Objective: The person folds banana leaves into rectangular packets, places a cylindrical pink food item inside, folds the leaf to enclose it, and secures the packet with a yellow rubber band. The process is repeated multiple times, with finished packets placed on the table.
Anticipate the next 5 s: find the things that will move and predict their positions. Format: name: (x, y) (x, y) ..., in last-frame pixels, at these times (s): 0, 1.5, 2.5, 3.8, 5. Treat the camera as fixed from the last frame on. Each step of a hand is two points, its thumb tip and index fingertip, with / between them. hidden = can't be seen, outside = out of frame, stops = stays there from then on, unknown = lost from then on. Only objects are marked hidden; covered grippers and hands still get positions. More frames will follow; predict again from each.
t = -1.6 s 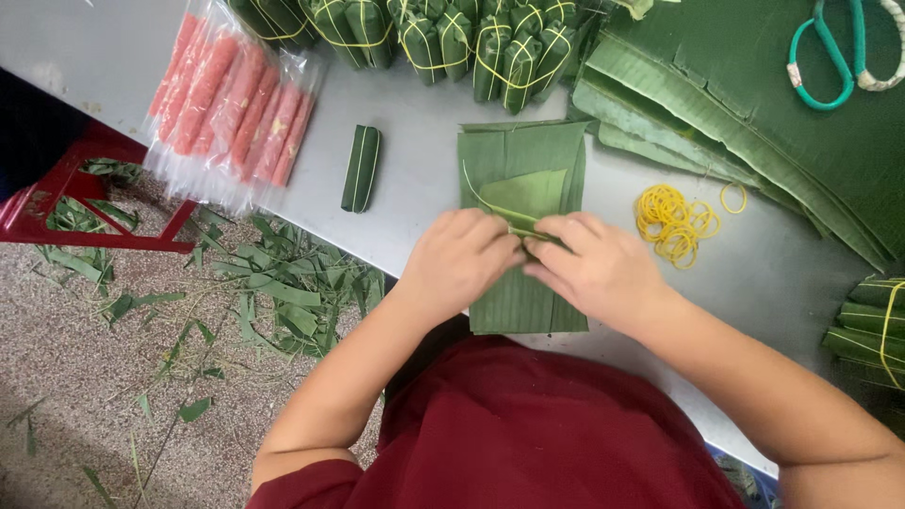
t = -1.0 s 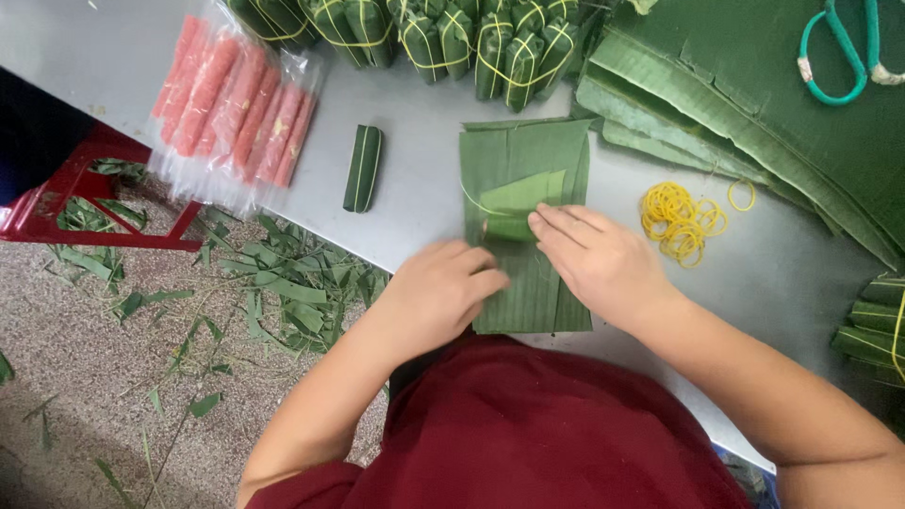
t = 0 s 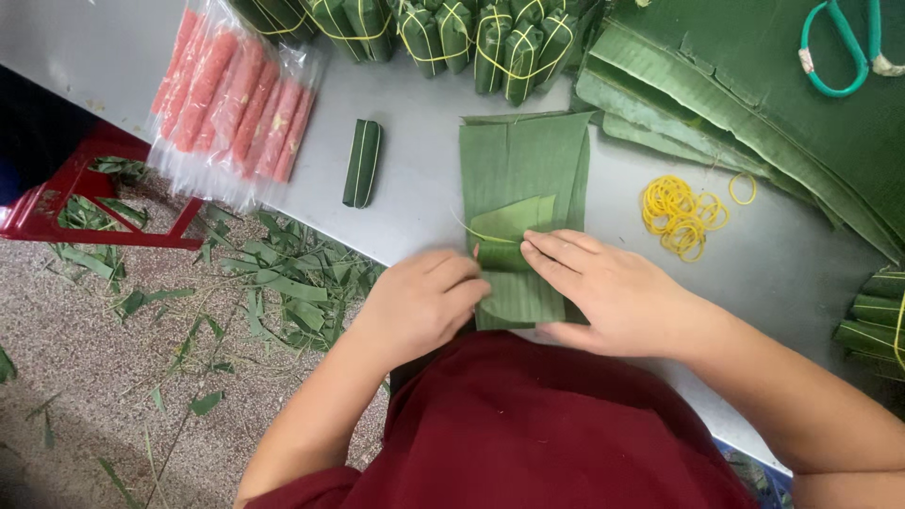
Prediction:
rolled banana leaf packet: (515, 254) (515, 205) (507, 249) (546, 313) (574, 304)
left hand: (465, 304)/(484, 283) (510, 218)/(502, 195) (521, 275)/(507, 225) (535, 304)/(575, 292) (582, 350)/(551, 247)
right hand: (549, 329)/(532, 251) (531, 222)/(524, 191) (531, 302)/(518, 257) (537, 320)/(534, 296) (741, 207)/(749, 203)

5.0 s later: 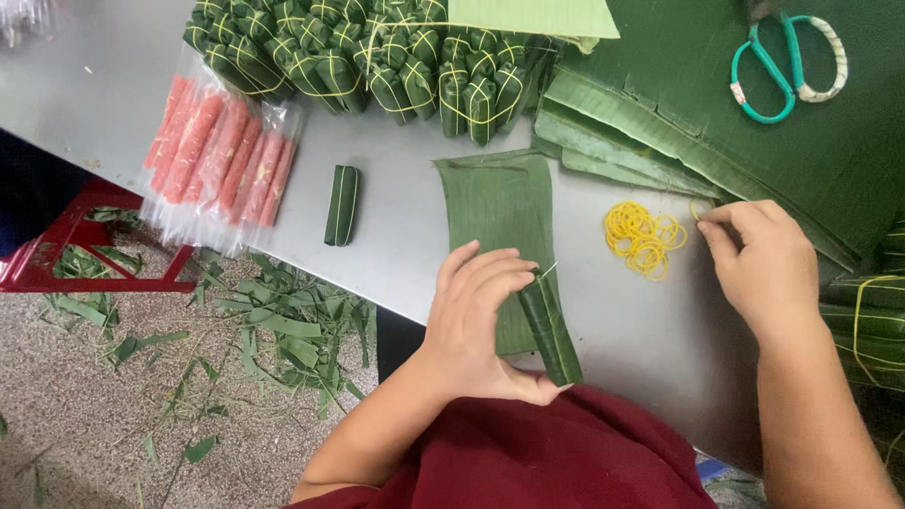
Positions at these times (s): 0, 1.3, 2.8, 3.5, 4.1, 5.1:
rolled banana leaf packet: (549, 328) (436, 273) (367, 215) (360, 226) stops
yellow rubber band: (700, 211) (493, 322) (366, 212) (353, 228) stops
light green banana leaf piece: (534, 16) (534, 16) (546, 24) (514, 68) (420, 182) (249, 266)
left hand: (561, 371)/(522, 276) (461, 313)/(423, 226) (400, 272)/(382, 223) (423, 225)/(465, 211) (369, 229)/(378, 203) (239, 253)/(277, 216)
right hand: (702, 224)/(710, 220) (565, 377)/(537, 385) (598, 26)/(565, 48) (570, 100)/(572, 123) (571, 265)/(579, 308) (652, 269)/(639, 292)

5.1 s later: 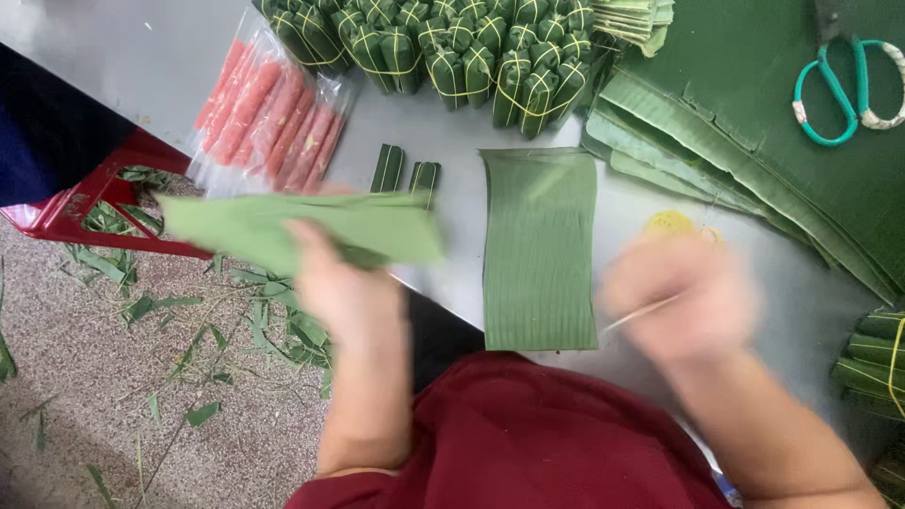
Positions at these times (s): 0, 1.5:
light green banana leaf piece: (304, 229) (531, 343)
left hand: (290, 217)/(327, 186) (541, 324)/(548, 306)
right hand: (704, 275)/(683, 298) (529, 315)/(544, 280)

